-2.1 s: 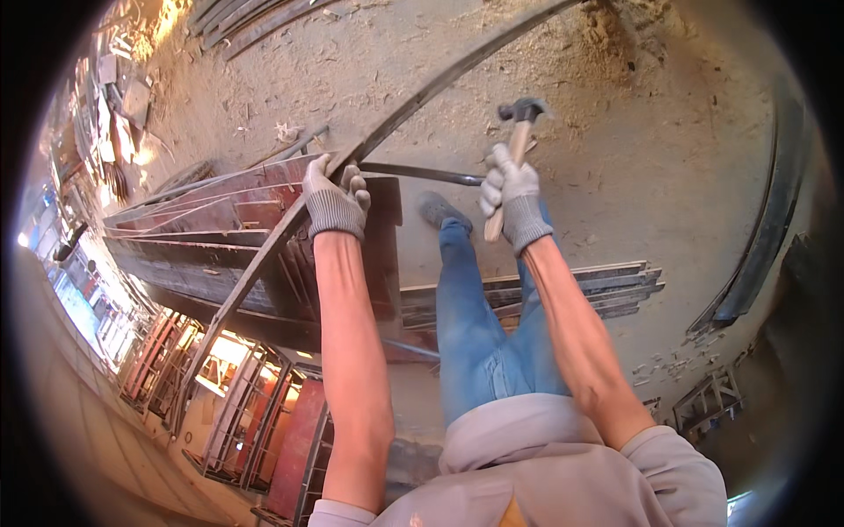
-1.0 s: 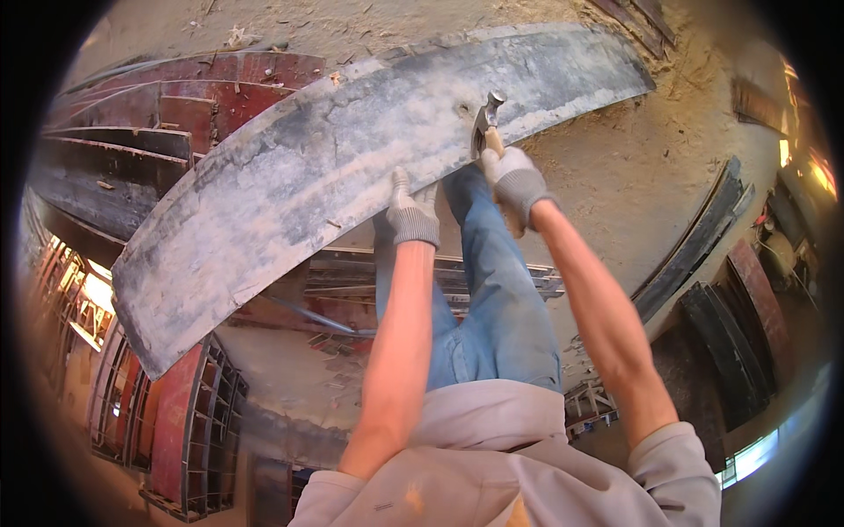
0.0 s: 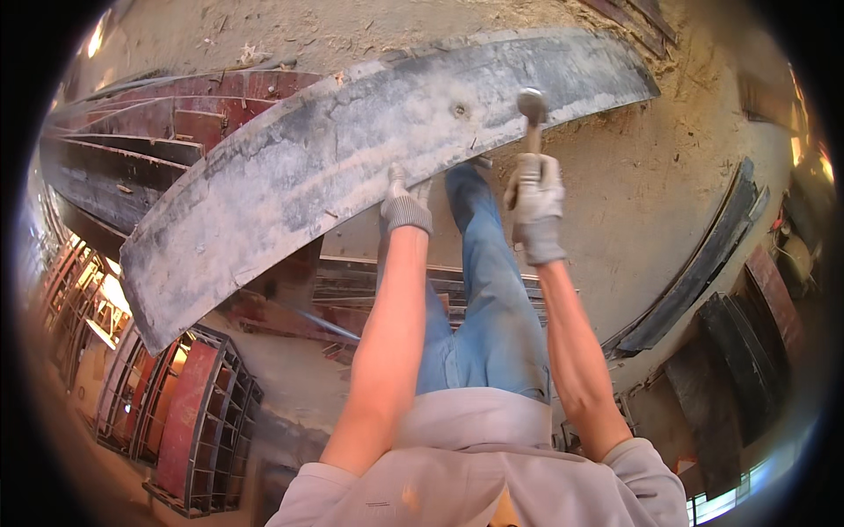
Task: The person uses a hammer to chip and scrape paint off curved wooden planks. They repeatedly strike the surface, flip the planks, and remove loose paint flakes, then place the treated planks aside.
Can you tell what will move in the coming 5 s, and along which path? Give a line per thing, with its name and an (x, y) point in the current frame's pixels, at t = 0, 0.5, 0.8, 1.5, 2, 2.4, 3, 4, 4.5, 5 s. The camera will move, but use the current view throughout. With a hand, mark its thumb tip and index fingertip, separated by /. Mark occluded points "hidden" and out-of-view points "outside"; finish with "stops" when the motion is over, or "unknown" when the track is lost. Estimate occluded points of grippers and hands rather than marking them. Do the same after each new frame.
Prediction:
curved gray wooden plank: (369, 142) (366, 142) (366, 141) (370, 141) (370, 141) (367, 140) (343, 84) (312, 164) stops
claw hammer with wooden handle: (531, 145) (510, 147) (506, 161) (523, 166) (528, 162) (515, 158) (505, 118) (358, 199) (342, 192) (379, 218)
left hand: (393, 164)/(399, 169) (392, 163)/(398, 167) (392, 163)/(400, 168) (396, 166)/(408, 171) (410, 172)/(412, 170) (409, 166)/(418, 166) (360, 58)/(389, 82) (367, 203)/(381, 189) (390, 190)/(389, 185) (380, 189)/(384, 181)
right hand: (519, 156)/(516, 167) (501, 154)/(514, 156) (500, 164)/(514, 166) (500, 171)/(516, 171) (506, 170)/(522, 172) (508, 177)/(526, 176) (501, 138)/(518, 146) (360, 224)/(386, 225) (339, 194)/(378, 212) (382, 224)/(393, 248)

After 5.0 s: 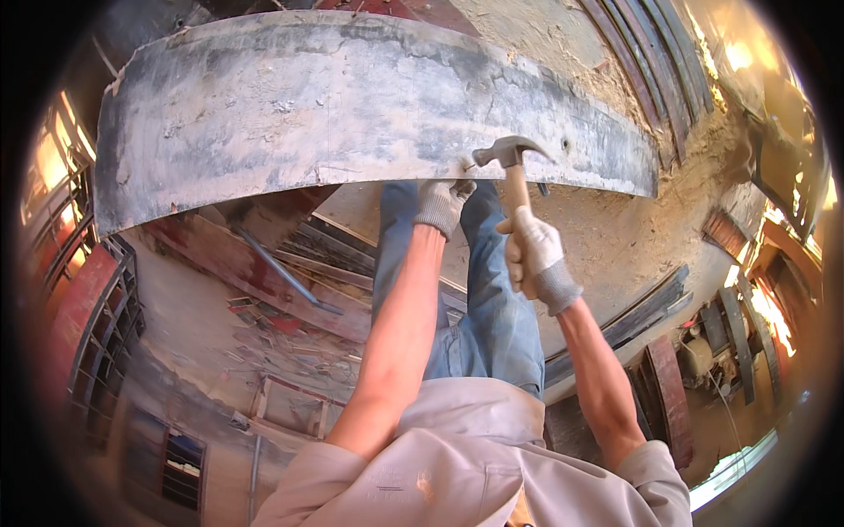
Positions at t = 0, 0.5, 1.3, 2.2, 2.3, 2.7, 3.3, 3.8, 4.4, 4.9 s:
curved gray wooden plank: (396, 105) (396, 107) (390, 104) (384, 94) (387, 83) (354, 90) (346, 94) (324, 82) (358, 99) (357, 101)
claw hammer with wooden handle: (518, 203) (519, 207) (503, 224) (528, 204) (518, 193) (449, 102) outside (379, 2) outside (393, 0)
left hand: (455, 167)/(458, 161) (455, 163)/(454, 162) (448, 168)/(450, 160) (321, 163)/(330, 159) (322, 155)/(333, 155) (347, 158)/(349, 163) (277, 181)/(291, 183) (105, 155)/(112, 167) (123, 127)/(130, 152) (124, 128)/(131, 155)
right hand: (529, 211)/(509, 233) (525, 216)/(508, 238) (505, 232)/(487, 248) (535, 225)/(517, 236) (518, 223)/(511, 232) (444, 108)/(435, 136) outside/(409, 11) outside/(392, 27) outside outside/(391, 27)

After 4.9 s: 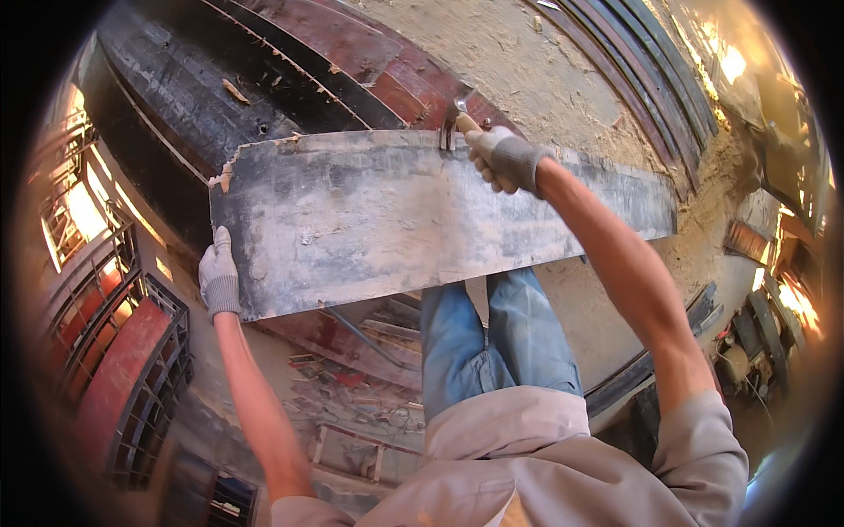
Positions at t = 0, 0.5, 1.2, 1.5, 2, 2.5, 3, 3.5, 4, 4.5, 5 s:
curved gray wooden plank: (442, 208) (473, 207) (453, 209) (451, 210) (448, 210) (447, 209) (448, 207) (444, 205) (471, 250) (488, 255) (475, 256)
claw hammer with wooden handle: (475, 134) (448, 170) (521, 143) (520, 139) (517, 138) (490, 162) (475, 166) (483, 176) (607, 266) (664, 244) (618, 219)
left hand: (222, 227)/(226, 248) (217, 227)/(219, 246) (222, 230)/(229, 246) (222, 231)/(229, 245) (223, 232)/(228, 245) (221, 231)/(229, 243) (227, 229)/(230, 237) (219, 224)/(225, 242) (213, 348)/(209, 333) (216, 368)/(207, 360) (199, 349)/(211, 347)
right hand: (465, 121)/(476, 160) (437, 173)/(444, 184) (504, 163)/(512, 164) (505, 146)/(503, 164) (503, 146)/(500, 171) (480, 177)/(481, 195) (468, 180)/(478, 184) (478, 168)/(486, 179) (611, 276)/(587, 277) (663, 251)/(650, 258) (614, 206)/(613, 209)

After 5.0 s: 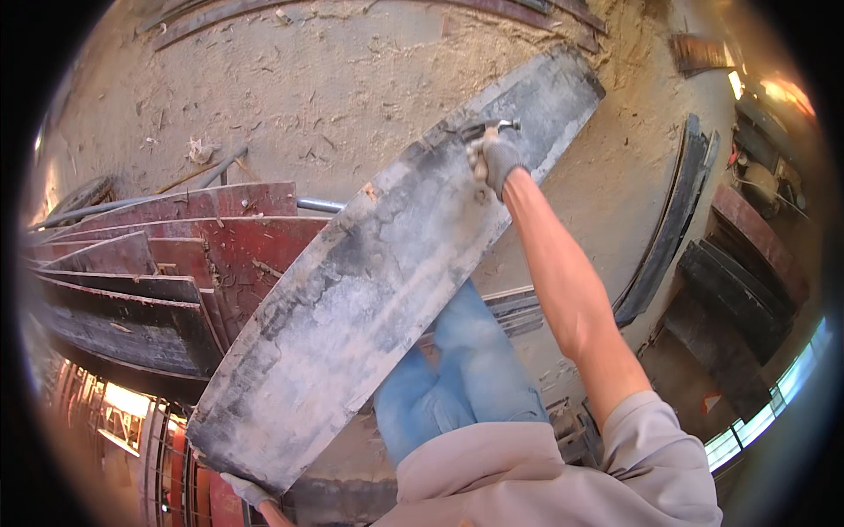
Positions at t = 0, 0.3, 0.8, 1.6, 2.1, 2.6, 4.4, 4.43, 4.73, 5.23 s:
claw hammer with wooden handle: (485, 148) (451, 135) (473, 141) (433, 139) (464, 133) (506, 125) (512, 177) (498, 178) (495, 157) (482, 139)
left hand: (220, 472)/(233, 463) (222, 478)/(235, 467) (222, 475)/(238, 464) (217, 474)/(241, 479) (221, 473)/(244, 473) (219, 466)/(245, 466) stops
right hand: (472, 137)/(471, 142) (452, 100)/(425, 122) (456, 127)/(465, 142) (409, 154)/(409, 161) (459, 147)/(467, 171) (486, 141)/(499, 143) (498, 162)/(478, 173) (494, 160)/(473, 172) (492, 157)/(470, 172) (489, 134)/(487, 159)

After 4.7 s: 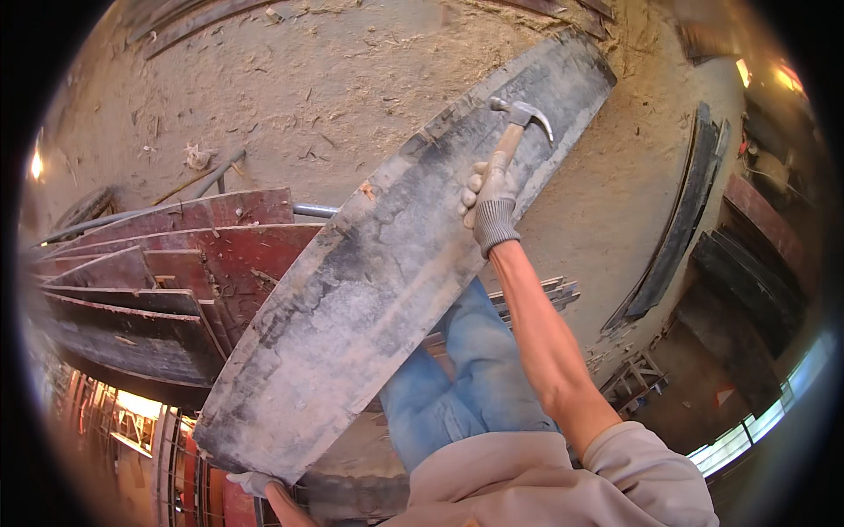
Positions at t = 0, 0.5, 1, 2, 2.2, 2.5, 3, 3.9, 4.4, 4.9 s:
curved gray wooden plank: (400, 257) (402, 259) (403, 258) (372, 274) (332, 303) (303, 356) (279, 369) (282, 351) (293, 345) (292, 330)
claw hammer with wooden handle: (504, 152) (489, 132) (497, 155) (518, 225) (438, 267) (326, 408) (276, 454) (260, 428) (284, 390) (290, 389)
left hand: (225, 472)/(252, 472) (225, 471)/(253, 469) (225, 469)/(251, 472) (226, 436)/(237, 431) (224, 434)/(232, 419) (232, 433)/(241, 416) (228, 430)/(238, 404) (252, 390)/(273, 368) (257, 394)/(276, 369) (266, 388)/(281, 361)
right hand: (500, 152)/(477, 168) (496, 126)/(494, 154) (481, 161)/(477, 178) (497, 244)/(491, 227) (430, 300)/(435, 277) (332, 424)/(337, 406) (278, 463)/(285, 444) (273, 439)/(278, 427) (289, 402)/(299, 383) (298, 401)/(306, 383)

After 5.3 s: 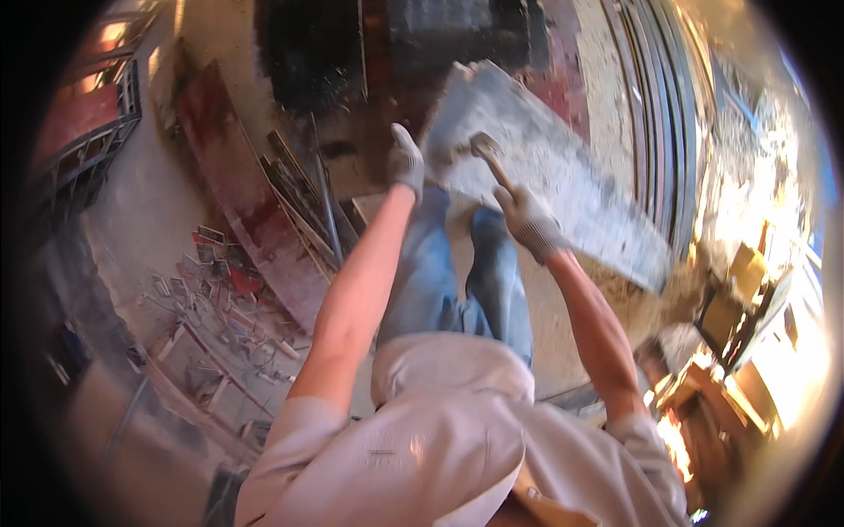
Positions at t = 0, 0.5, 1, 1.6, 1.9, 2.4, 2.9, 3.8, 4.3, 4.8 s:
curved gray wooden plank: (547, 171) (554, 174) (566, 180) (559, 180) (561, 184) (565, 184) (562, 187) (593, 198) (697, 312) (630, 252)
claw hammer with wooden handle: (502, 178) (520, 188) (576, 183) (623, 221) (600, 203) (584, 214) (536, 208) (571, 243) (649, 388) (609, 384)
left hand: (400, 113)/(410, 140) (413, 126)/(415, 151) (413, 136)/(433, 155) (408, 143)/(424, 158) (408, 144)/(427, 156) (410, 143)/(428, 157) (413, 143)/(421, 157) (455, 69)/(435, 99) (669, 328)/(656, 288) (559, 190)/(547, 180)
right hand: (502, 187)/(518, 197) (521, 193)/(526, 204) (581, 197)/(560, 215) (602, 215)/(572, 209) (587, 218)/(557, 225) (577, 211)/(549, 218) (544, 208)/(522, 231) (572, 246)/(551, 258) (642, 382)/(628, 378) (602, 395)/(609, 382)

